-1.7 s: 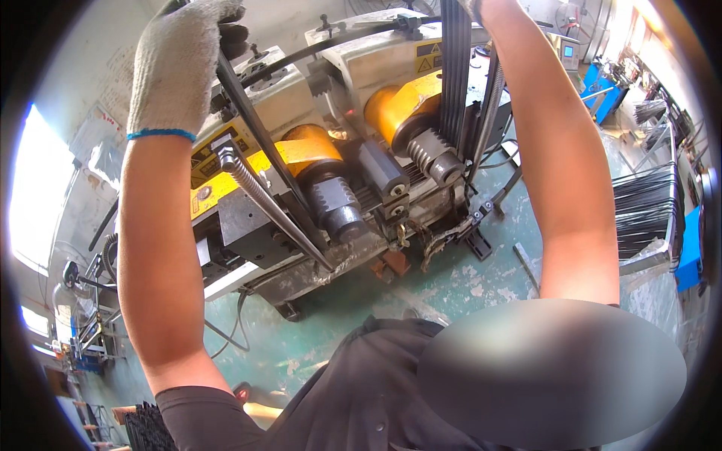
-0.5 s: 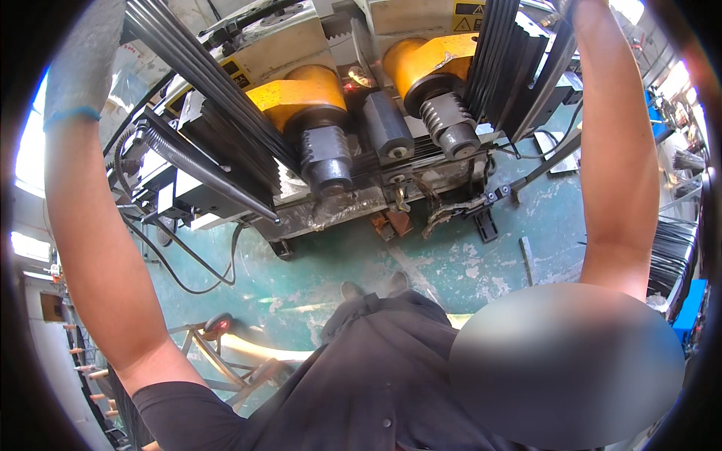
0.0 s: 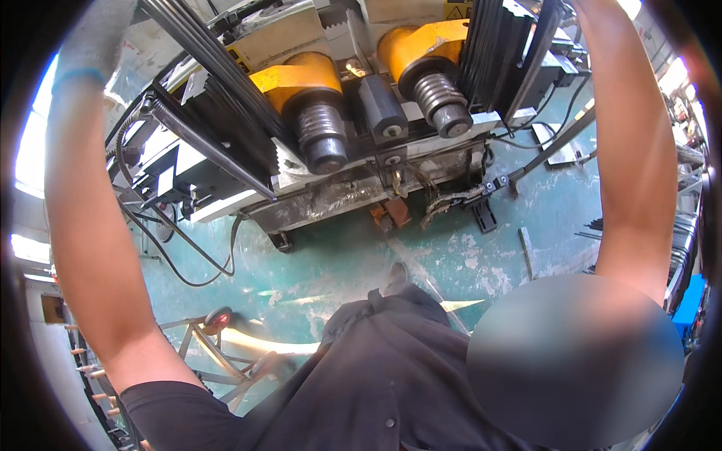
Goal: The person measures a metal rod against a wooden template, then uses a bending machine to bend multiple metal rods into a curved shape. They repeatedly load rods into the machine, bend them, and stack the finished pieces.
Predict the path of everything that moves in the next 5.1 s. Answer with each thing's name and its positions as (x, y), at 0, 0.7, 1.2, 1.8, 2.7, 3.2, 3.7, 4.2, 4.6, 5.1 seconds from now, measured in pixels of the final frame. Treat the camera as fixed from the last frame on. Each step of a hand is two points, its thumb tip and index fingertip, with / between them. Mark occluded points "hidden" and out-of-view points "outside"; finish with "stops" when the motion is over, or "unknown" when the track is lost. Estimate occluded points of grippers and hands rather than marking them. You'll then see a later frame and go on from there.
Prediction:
bundle of U-shaped black metal tubes: (384, 152) (458, 374) (471, 369) (507, 325) (522, 333) (522, 337) (515, 331) (519, 328) (521, 327) (526, 331)
left hand: outside (411, 281)/(408, 266) (483, 323)/(485, 316) (507, 308)/(509, 305) (496, 314)/(497, 308) (496, 314)/(496, 308) (500, 317)/(501, 311) (502, 316)/(504, 311) (498, 312)/(499, 307) (506, 307)/(506, 302)
right hand: outside (563, 333)/(569, 322) (521, 366)/(519, 368) (514, 340)/(514, 341) (524, 363)/(524, 362) (535, 367)/(536, 366) stops

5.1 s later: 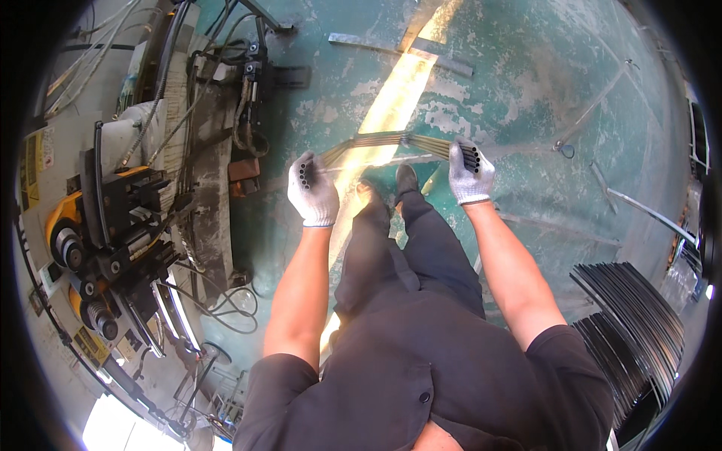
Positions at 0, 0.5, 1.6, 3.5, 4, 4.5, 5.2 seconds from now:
bundle of U-shaped black metal tubes: (380, 139) (374, 145) (371, 142) (377, 140) (379, 141) (369, 142) (366, 143)

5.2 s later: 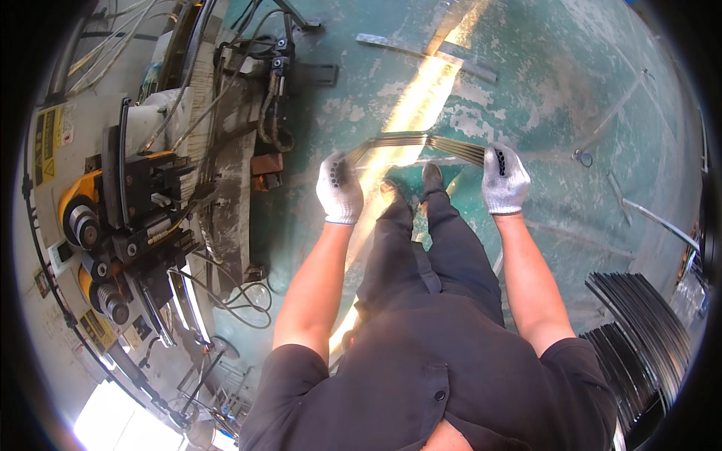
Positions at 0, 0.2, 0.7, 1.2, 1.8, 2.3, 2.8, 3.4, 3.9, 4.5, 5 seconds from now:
bundle of U-shaped black metal tubes: (400, 139) (401, 138) (402, 138) (400, 144) (386, 159) (383, 161) (391, 152) (404, 139) (419, 140) stops
right hand: (491, 149)/(496, 145) (491, 150)/(496, 146) (491, 151)/(496, 147) (493, 145)/(497, 143) (493, 153)/(497, 150) (495, 165)/(497, 163) (491, 155)/(495, 152) (488, 149)/(493, 143) (487, 150)/(492, 142) (487, 149)/(495, 141) (482, 159)/(496, 146)

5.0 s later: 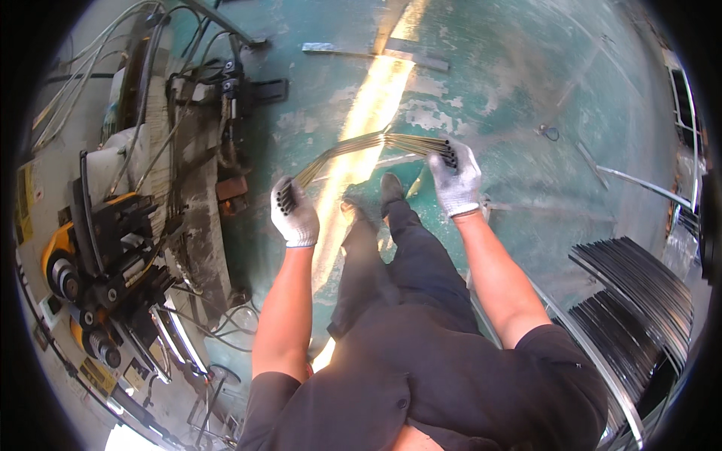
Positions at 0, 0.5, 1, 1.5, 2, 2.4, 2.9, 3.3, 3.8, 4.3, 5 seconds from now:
bundle of U-shaped black metal tubes: (361, 142) (348, 146) (353, 146) (359, 144) (368, 142) (367, 148) (357, 157) (355, 158) (352, 145) (352, 128) (353, 133)
single U-shaped black metal tube: hidden hidden hidden hidden (374, 151) (394, 169) (416, 164) (360, 188) (350, 152) (353, 134) (354, 138)
left hand: (295, 182)/(290, 177) (303, 179)/(294, 174) (305, 205)/(289, 173) (304, 200)/(288, 172) (295, 176)/(294, 173) (292, 159)/(291, 157) (294, 161)/(294, 160) (296, 156)/(296, 155) (289, 153)/(288, 151) (289, 154)/(287, 153) (295, 158)/(292, 155)
right hand: (432, 155)/(445, 139) (435, 148)/(447, 138) (440, 152)/(446, 135) (450, 149)/(450, 126) (469, 164)/(466, 154) (527, 193)/(527, 188) (499, 239)/(502, 236) (384, 211)/(384, 205) (304, 209)/(304, 200) (387, 194)/(395, 179) (426, 147)/(447, 129)

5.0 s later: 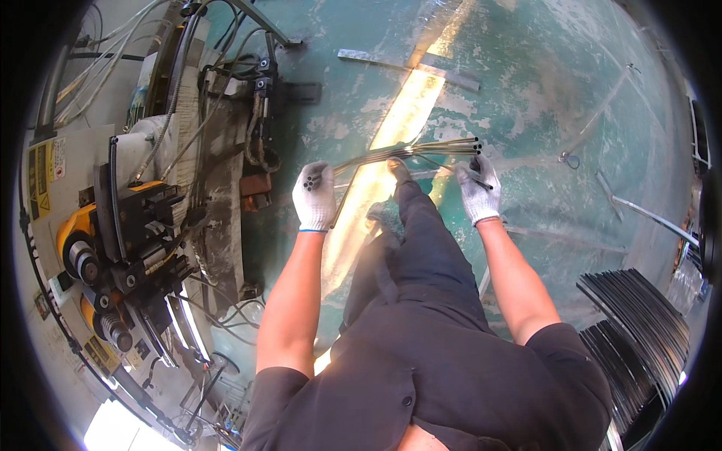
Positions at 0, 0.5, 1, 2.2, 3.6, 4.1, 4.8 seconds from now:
bundle of U-shaped black metal tubes: (387, 151) (389, 150) (378, 153) (385, 156) (393, 168) (395, 163) (380, 167)
left hand: (329, 170)/(326, 166) (332, 187)/(328, 177) (343, 215)/(329, 189) (330, 180)/(322, 174) (333, 182)/(329, 176) (332, 186)/(327, 179) (331, 191)/(326, 186)
right hand: (455, 171)/(476, 155) (453, 155)/(464, 142) (459, 158)/(465, 147) (457, 151)/(462, 145) (457, 158)/(463, 154) (457, 162)/(463, 159) (461, 165)/(468, 160)

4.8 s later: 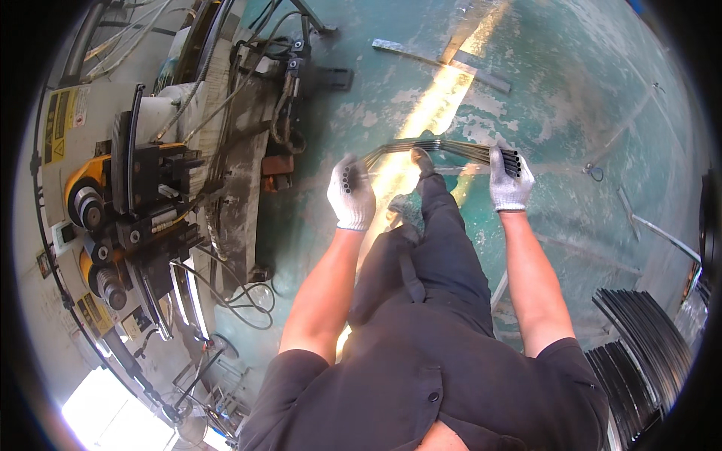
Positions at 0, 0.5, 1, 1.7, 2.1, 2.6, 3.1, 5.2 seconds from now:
bundle of U-shaped black metal tubes: (413, 143) (415, 145) (428, 141) (432, 137) (420, 139) (414, 140) (426, 133) hidden
left hand: (360, 163)/(354, 158) (361, 162)/(357, 157) (357, 156)/(354, 150) (355, 156)/(353, 149) (357, 159)/(353, 152) (356, 159)/(352, 154) (353, 153)/(350, 148) (354, 44)/(359, 45)
right hand: (495, 150)/(501, 147) (495, 150)/(501, 146) (492, 144)/(498, 141) (492, 143)/(497, 139) (494, 145)/(499, 147) (494, 144)/(499, 143) (491, 134)/(486, 127) unknown

